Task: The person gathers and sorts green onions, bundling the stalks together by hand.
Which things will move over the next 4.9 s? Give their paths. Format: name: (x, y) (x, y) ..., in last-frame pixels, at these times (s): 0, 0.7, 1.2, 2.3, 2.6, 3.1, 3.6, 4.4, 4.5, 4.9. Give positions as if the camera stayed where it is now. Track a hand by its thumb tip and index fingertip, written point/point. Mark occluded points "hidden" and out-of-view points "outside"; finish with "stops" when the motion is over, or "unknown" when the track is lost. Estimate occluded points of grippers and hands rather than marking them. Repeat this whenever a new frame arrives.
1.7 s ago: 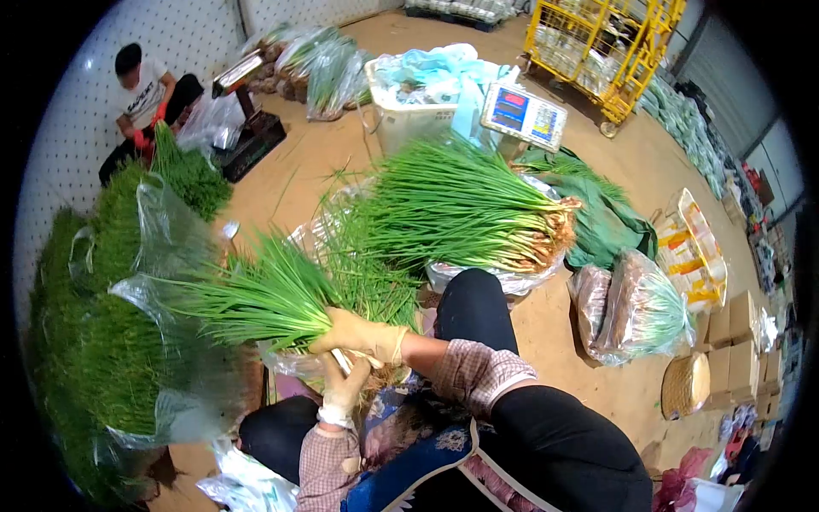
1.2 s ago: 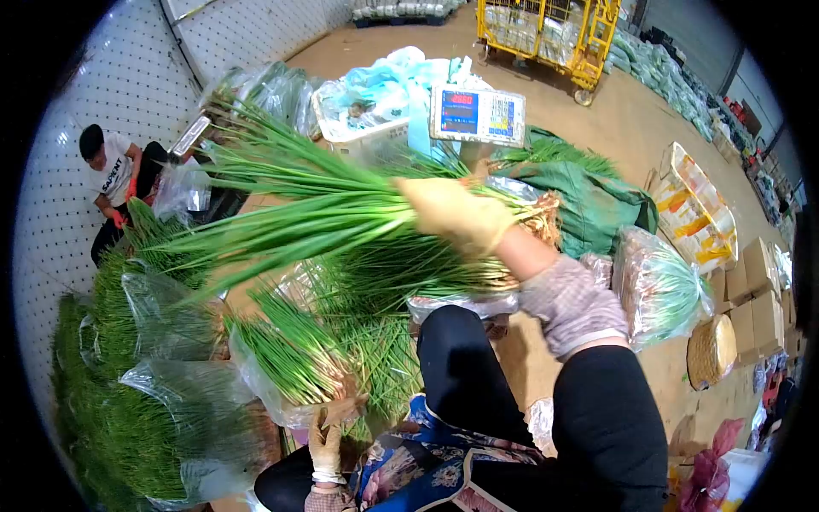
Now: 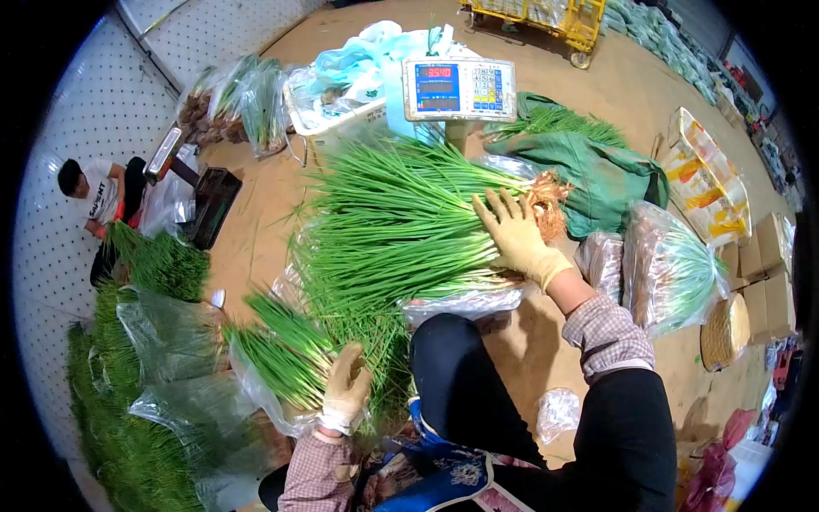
bunch of green onions: hidden hidden hidden hidden hidden (298, 334) (225, 397) (229, 388) stops
left hand: (368, 373)/(359, 347) (365, 379)/(358, 359) (346, 400)/(338, 380) (307, 415)/(297, 400) (298, 417)/(288, 403) (295, 414)/(284, 398) (244, 406)/(244, 401) (236, 398)/(245, 393) (239, 403)/(247, 399) (245, 401)/(246, 395)
right hand: (497, 257)/(479, 196) (494, 245)/(508, 203) (503, 264)/(511, 203) (359, 367)/(355, 360) (353, 362)/(358, 355) (335, 352)/(341, 350) (312, 390)/(320, 381) (328, 370)/(337, 359) (323, 366)/(330, 355) (339, 363)/(343, 356)

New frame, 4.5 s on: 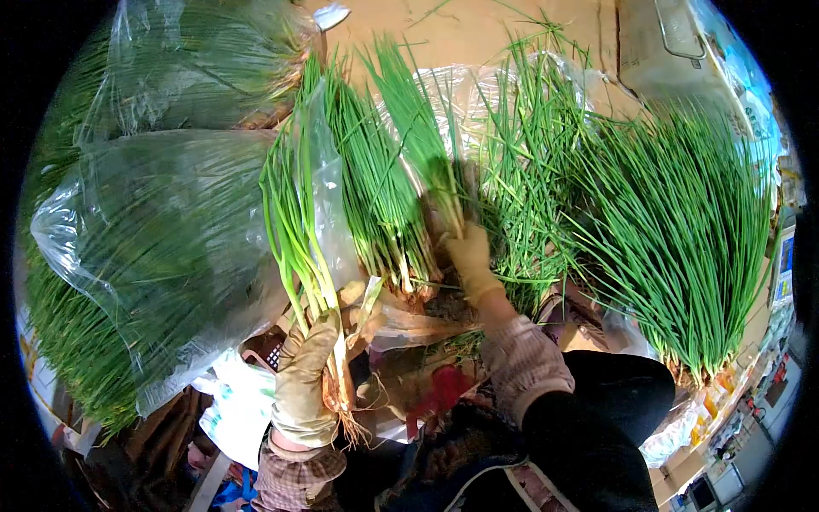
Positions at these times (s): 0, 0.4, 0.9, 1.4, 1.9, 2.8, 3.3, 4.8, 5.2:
bunch of green onions: (303, 260) (312, 264) (315, 262) (308, 255) (308, 256) (333, 304) (436, 430) (417, 462) (432, 476)
left hand: (326, 325)/(331, 290) (343, 323)/(339, 289) (343, 320)/(356, 296) (322, 328)/(336, 304) (327, 330)/(345, 309) (396, 378)/(409, 338) (447, 481)/(468, 464) (451, 498)/(472, 471) outside/(476, 475)
right hand: (439, 240)/(453, 228) (456, 247)/(464, 241) (445, 273)/(457, 228) (398, 281)/(394, 270) (406, 267)/(426, 257) (540, 374)/(532, 336) (477, 472)/(451, 429) (523, 458)/(516, 445) outside/(537, 491)

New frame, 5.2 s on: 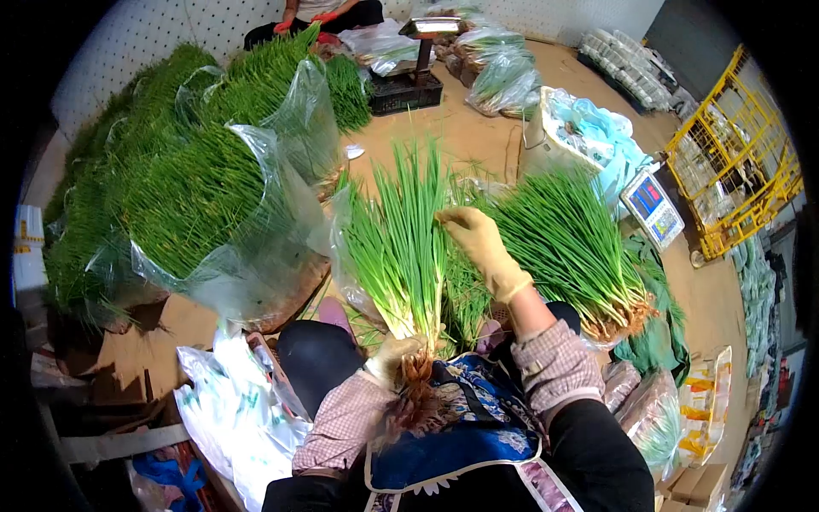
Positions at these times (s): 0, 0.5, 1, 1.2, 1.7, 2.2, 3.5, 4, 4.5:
bunch of green onions: (407, 269) (418, 268) (418, 271) (414, 270) (393, 274) (402, 277) (409, 274) (402, 282) (399, 284)
right hand: (446, 222)/(444, 213) (434, 213)/(436, 213) (430, 219)/(438, 227) (448, 213)/(445, 217) (541, 241)/(526, 242) (433, 277)/(433, 263) (406, 270)/(416, 269) (424, 242)/(417, 246) (409, 292)/(428, 283)

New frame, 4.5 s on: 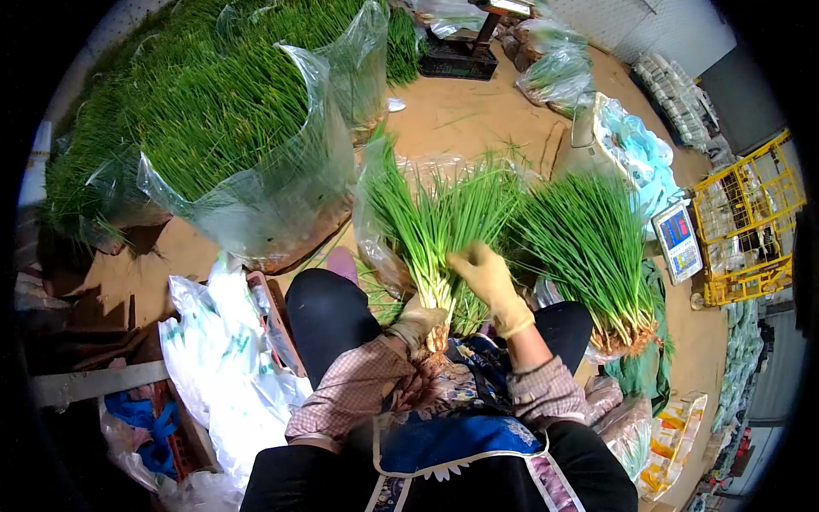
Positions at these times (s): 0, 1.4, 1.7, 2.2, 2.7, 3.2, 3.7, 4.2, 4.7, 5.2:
bunch of green onions: (433, 250) (481, 237) (487, 244) (497, 248) (491, 253) (498, 258) (501, 256) (498, 244) (403, 214) (450, 233)
left hand: (448, 302)/(449, 288) (426, 214)/(434, 227) (374, 184)/(400, 195) (456, 253)/(455, 241) (457, 262)/(452, 265) (467, 269)/(463, 264) (443, 222)/(420, 233) (489, 325)/(492, 303) (450, 265)/(473, 242) (370, 200)/(418, 170)
right hand: (447, 261)/(465, 255) (501, 313)/(472, 303) (504, 314)/(478, 306) (514, 314)/(489, 306) (503, 319)/(481, 315) (514, 314)/(489, 310) (522, 315)/(499, 311) (512, 319)/(493, 308) (472, 315)/(495, 239) (525, 282)/(529, 226)

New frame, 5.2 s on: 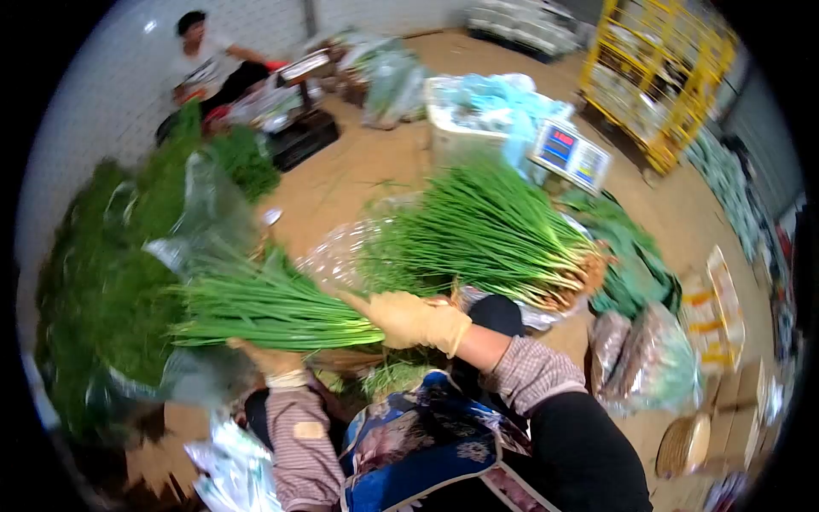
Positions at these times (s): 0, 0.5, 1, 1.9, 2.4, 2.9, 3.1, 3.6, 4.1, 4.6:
bunch of green onions: (320, 320) (520, 207) (532, 212) hidden hidden hidden hidden hidden hidden hidden
left hand: (231, 342)/(254, 297) (292, 238)/(322, 231) (545, 270)/(545, 278) (544, 260)/(543, 270) (540, 253)/(539, 274) (536, 261)/(532, 282) (533, 261)/(531, 281) (540, 252)/(540, 279) (535, 263)/(547, 277) (522, 258)/(539, 267)
right hand: (388, 326)/(352, 283) (573, 250)/(572, 199) (562, 268)/(581, 221) (556, 222)/(568, 217) (561, 215)/(571, 210) (507, 230)/(507, 230) (512, 224)/(515, 223) (582, 243)/(578, 243) (538, 246)/(537, 247) (493, 245)/(492, 236)

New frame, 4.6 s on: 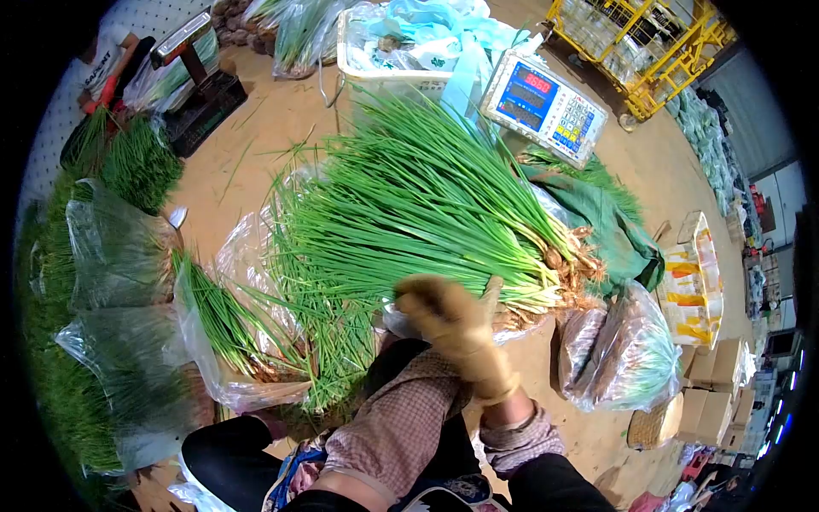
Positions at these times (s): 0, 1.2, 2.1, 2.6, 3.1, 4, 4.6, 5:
large pile of green onions: (433, 215) (416, 218) (425, 213) (446, 216) (453, 221) (443, 217) (421, 223) (421, 223)
left hand: (467, 272)/(494, 274) (501, 275)/(505, 303) (507, 297)/(510, 305) (507, 305)/(507, 301) (518, 303)/(517, 290) (476, 329)/(471, 334) (274, 334)/(286, 330) (224, 382)/(207, 389)
right hand: (409, 306)/(408, 287) (533, 230)/(529, 232) (445, 218)/(450, 216) (405, 275)/(407, 208) (537, 256)/(558, 242) (534, 260)/(562, 237) (430, 295)/(452, 254) (277, 381)/(276, 364)

